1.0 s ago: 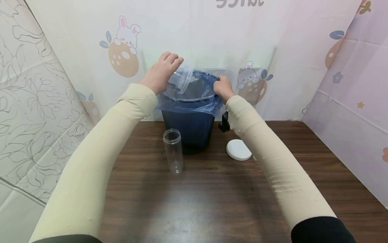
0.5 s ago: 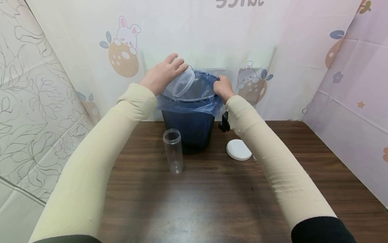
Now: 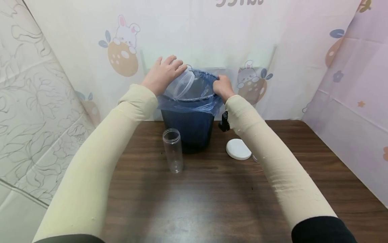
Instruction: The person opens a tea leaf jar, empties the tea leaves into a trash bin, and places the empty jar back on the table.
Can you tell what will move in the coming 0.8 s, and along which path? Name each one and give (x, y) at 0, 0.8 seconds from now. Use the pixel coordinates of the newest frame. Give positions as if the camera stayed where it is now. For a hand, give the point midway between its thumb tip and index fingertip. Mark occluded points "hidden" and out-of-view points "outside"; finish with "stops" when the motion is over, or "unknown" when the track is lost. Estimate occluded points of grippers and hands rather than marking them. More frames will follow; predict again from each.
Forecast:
wide clear plastic jar: (178, 83) (183, 71)
right hand: (225, 77) (216, 70)

